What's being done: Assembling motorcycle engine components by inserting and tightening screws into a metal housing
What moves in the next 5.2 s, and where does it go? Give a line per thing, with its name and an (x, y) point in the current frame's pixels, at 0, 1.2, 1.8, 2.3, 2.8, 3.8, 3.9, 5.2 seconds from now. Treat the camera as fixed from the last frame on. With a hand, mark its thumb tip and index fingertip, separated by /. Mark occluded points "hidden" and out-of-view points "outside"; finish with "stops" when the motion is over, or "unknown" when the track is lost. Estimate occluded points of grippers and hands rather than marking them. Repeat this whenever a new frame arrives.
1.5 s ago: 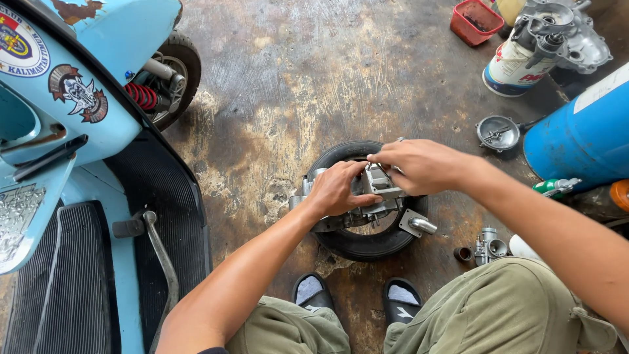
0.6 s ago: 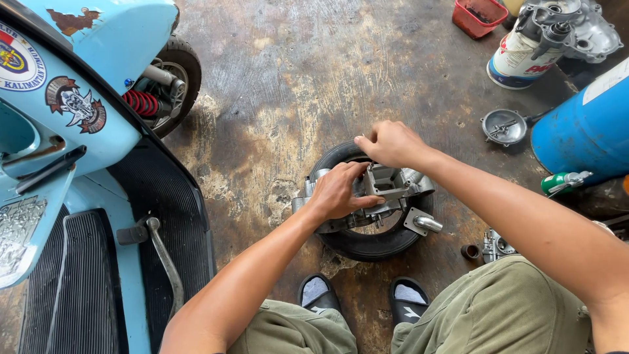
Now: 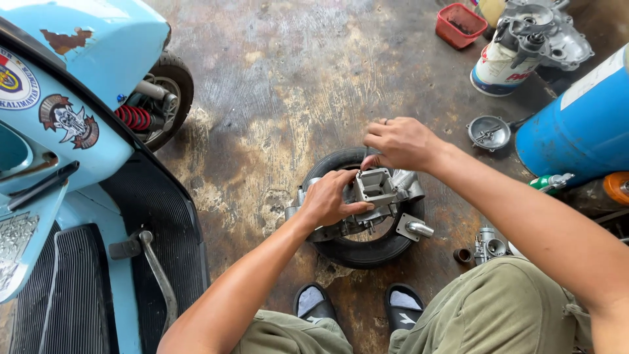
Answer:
right hand: (360, 165)/(370, 141) (367, 192)/(363, 170) (348, 160)/(347, 148) (363, 170)/(384, 147) (364, 173)/(379, 178) (386, 178)/(370, 164) (383, 188)/(371, 165) (363, 166)/(367, 142)

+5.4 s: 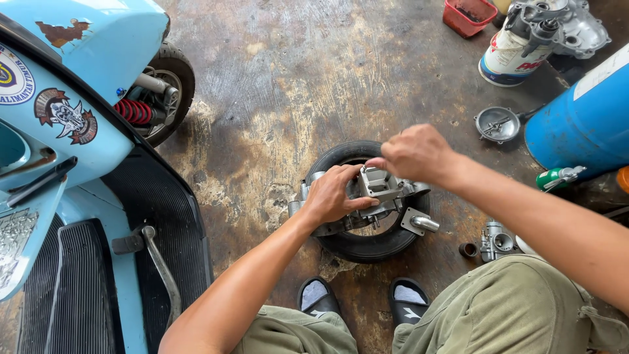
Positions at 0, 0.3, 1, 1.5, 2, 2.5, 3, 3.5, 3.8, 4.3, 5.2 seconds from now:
thin black hex key: (367, 166) (366, 165) (364, 162) (362, 160) (362, 153) hidden hidden hidden (361, 143) (368, 160) (365, 161)
right hand: (372, 160)/(401, 160) (366, 167)/(381, 176) (381, 190)/(374, 165) (354, 143)/(364, 158) (363, 159)/(343, 137) (363, 161)/(373, 154) (393, 162)/(379, 162) (348, 153)/(366, 160) (358, 147)/(359, 133) (372, 159)/(384, 142) (385, 193)/(370, 162)

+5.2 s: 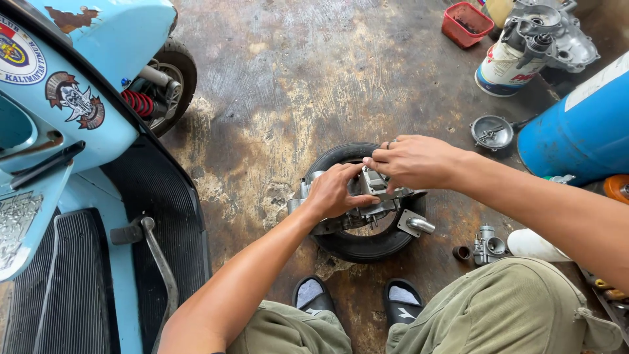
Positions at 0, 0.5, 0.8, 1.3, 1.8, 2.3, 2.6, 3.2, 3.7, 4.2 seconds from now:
thin black hex key: (367, 161) (365, 162) (366, 145) hidden hidden hidden hidden (368, 155) (367, 159) hidden
right hand: (386, 191)/(372, 161) (357, 141)/(365, 162) (365, 149)/(360, 139) (373, 158)/(398, 159) (372, 170)/(372, 165) (369, 189)/(373, 163) (344, 150)/(368, 160) (372, 152)/(352, 138) (363, 160)/(379, 145) (369, 161)/(383, 164)

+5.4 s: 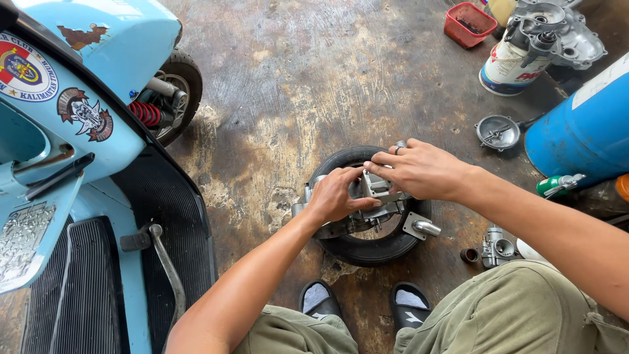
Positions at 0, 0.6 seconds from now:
right hand: (394, 189)/(374, 163) (354, 187)/(370, 164)

